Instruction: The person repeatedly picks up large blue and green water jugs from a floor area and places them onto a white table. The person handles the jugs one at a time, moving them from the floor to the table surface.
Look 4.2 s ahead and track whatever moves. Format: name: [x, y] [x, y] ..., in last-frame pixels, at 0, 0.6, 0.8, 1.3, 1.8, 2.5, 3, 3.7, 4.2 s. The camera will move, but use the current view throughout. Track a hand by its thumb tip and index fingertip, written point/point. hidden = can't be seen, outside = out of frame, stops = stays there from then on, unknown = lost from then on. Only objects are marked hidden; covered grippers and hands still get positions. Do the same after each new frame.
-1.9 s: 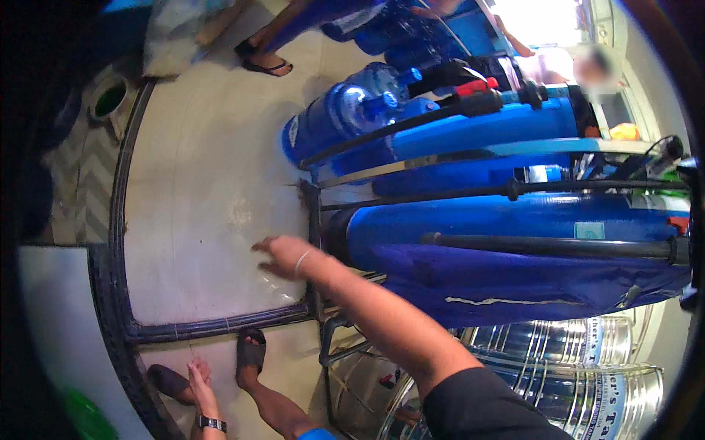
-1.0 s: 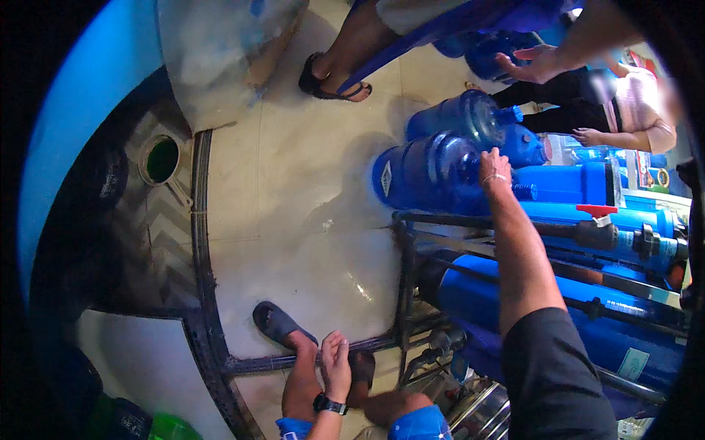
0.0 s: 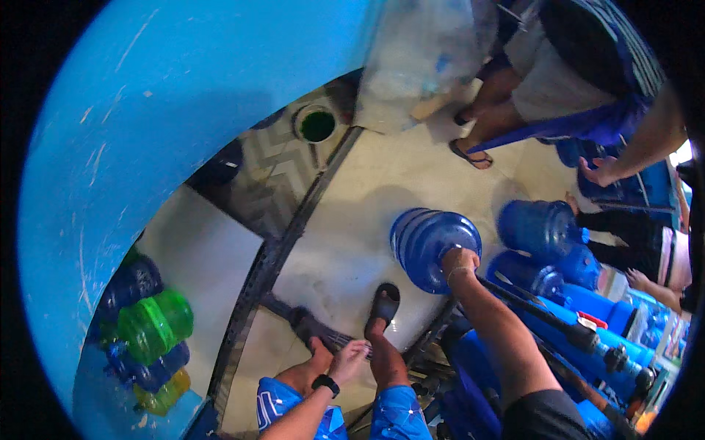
blue water jug with diamond label: [435, 250] [401, 263] [393, 260] [397, 282] [365, 297] [322, 300] [222, 290] [250, 258] [140, 228]
left hand: [365, 349]/[363, 342] [332, 352]/[338, 350] [324, 344]/[333, 342] [330, 342]/[340, 337] [344, 343]/[364, 341] [310, 347]/[342, 329] [228, 339]/[242, 311] [243, 332]/[253, 317] [245, 332]/[262, 315]
right hand: [454, 269]/[456, 266] [400, 291]/[415, 278] [408, 299]/[422, 284] [416, 340]/[428, 327] [390, 343]/[401, 324] [315, 357]/[323, 331] [187, 319]/[179, 307] [243, 304]/[240, 290] [155, 288]/[146, 255]

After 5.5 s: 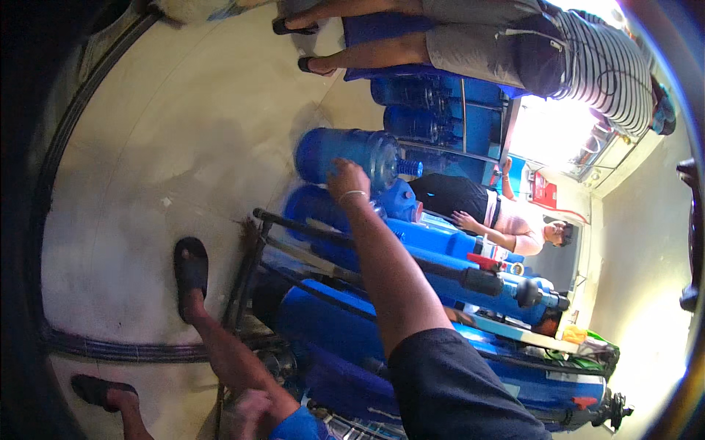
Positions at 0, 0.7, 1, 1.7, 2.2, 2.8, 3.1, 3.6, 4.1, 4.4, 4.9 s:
blue water jug: [350, 156] [351, 169] [347, 166] [250, 187] [125, 287] [107, 295] [92, 329] hidden hidden hidden hidden
left hand: outside/[266, 401] [325, 370]/[315, 353] [323, 368]/[316, 351] [254, 409]/[238, 384] [124, 371]/[140, 348] [88, 375]/[97, 336] [94, 411]/[93, 375] unknown
right hand: [328, 174]/[333, 163] [402, 185]/[409, 168] [387, 181]/[393, 169] [303, 226]/[305, 211] [161, 392]/[130, 349] [124, 390]/[102, 371] unknown

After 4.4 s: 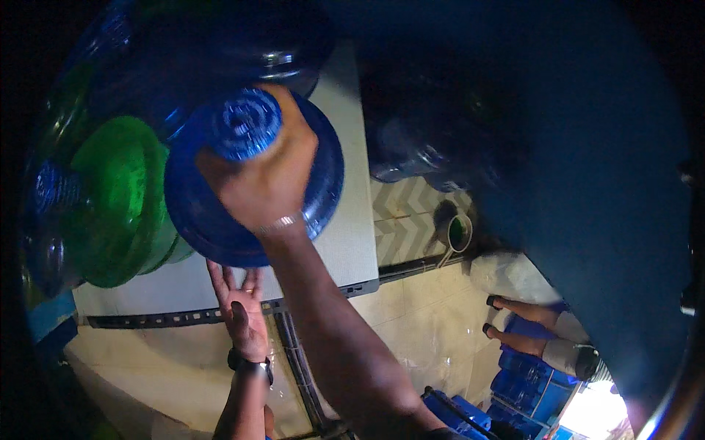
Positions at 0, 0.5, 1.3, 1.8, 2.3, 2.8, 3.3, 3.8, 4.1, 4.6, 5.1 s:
blue water jug: [253, 181] [255, 179] [242, 177] [234, 176] stops
left hand: [248, 305]/[216, 258] [380, 391]/[366, 356] outside outside outside outside [488, 425]/[484, 418] [642, 335]/[648, 316] [652, 327]/[656, 310] unknown
right hand: [209, 161]/[238, 108] [216, 206]/[249, 156] [449, 382]/[450, 375] [470, 429]/[472, 430] [454, 437]/outside [452, 384]/[456, 379] outside outside outside outside [497, 396]/[490, 395]

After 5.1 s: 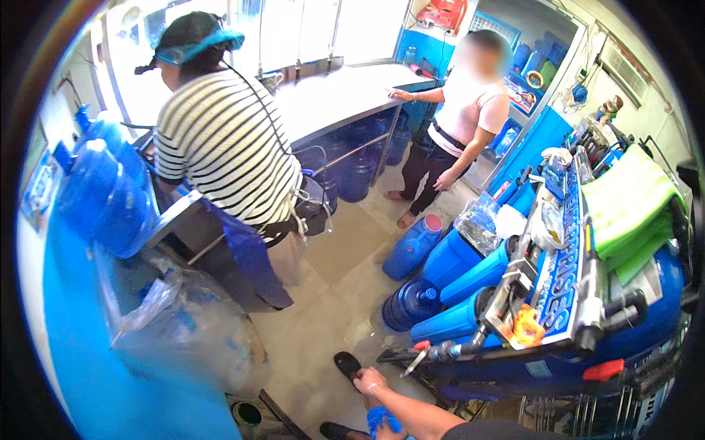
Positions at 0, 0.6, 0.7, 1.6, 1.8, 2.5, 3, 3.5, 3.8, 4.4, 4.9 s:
dark blue water jug: [411, 305] [417, 310] [422, 306] [369, 329] [351, 347] [337, 380] [337, 376] [358, 417] outside [356, 439] outside
left hand: [407, 429]/[390, 412] [393, 400]/[374, 391] [395, 399]/[376, 389] [421, 412]/[407, 405] [430, 415]/[417, 410] [422, 413]/[407, 415] outside outside outside outside outside
right hand: [355, 379]/[358, 374] [431, 304]/[435, 304] [432, 304]/[437, 303] [381, 329]/[382, 326] [357, 355]/[359, 351] [339, 384]/[337, 377] [344, 385]/[340, 380] [368, 429]/[363, 425] outside outside outside

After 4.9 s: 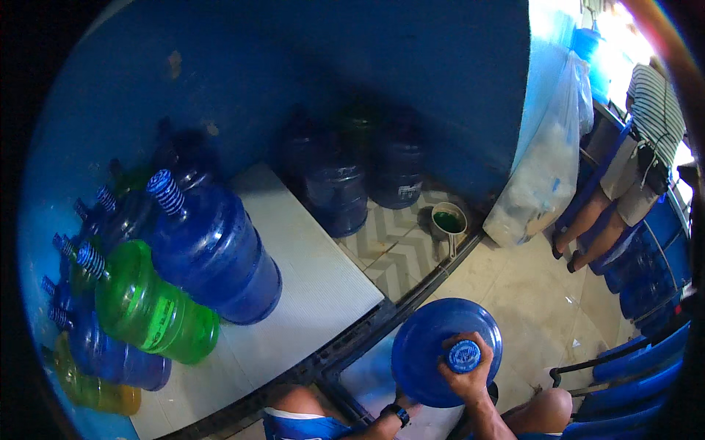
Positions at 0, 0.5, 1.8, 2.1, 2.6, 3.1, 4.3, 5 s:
dark blue water jug: [446, 352] [288, 377] [215, 137] [232, 127] [243, 143] [237, 137] hidden [170, 141]
left hand: [408, 360]/[425, 362] [392, 374]/[413, 369] [192, 213]/[167, 200] [196, 212]/[179, 203] [196, 215]/[178, 207] [201, 211]/[180, 207] [168, 236]/[156, 234] [196, 230]/[169, 228]
right hand: [441, 360]/[452, 344] [391, 403]/[404, 378] [341, 308]/[349, 288] [337, 253]/[344, 247] [267, 223]/[313, 189] [262, 191]/[273, 171] [390, 323]/[386, 308] [434, 366]/[426, 346]

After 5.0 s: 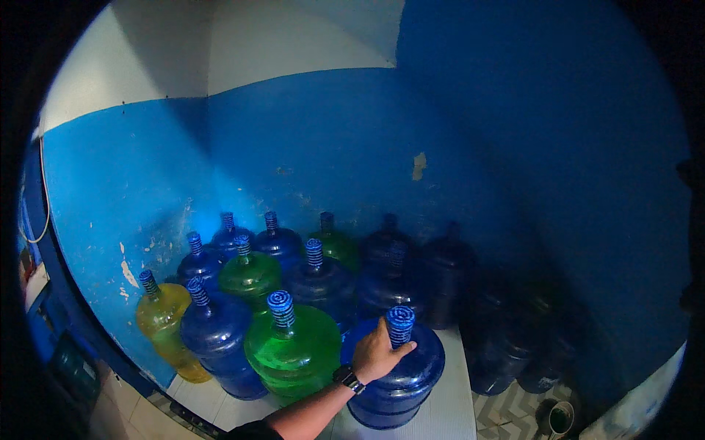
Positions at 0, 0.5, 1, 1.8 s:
left hand: [414, 343]/[387, 321] [423, 345]/[394, 325] [436, 411]/[419, 382] outside

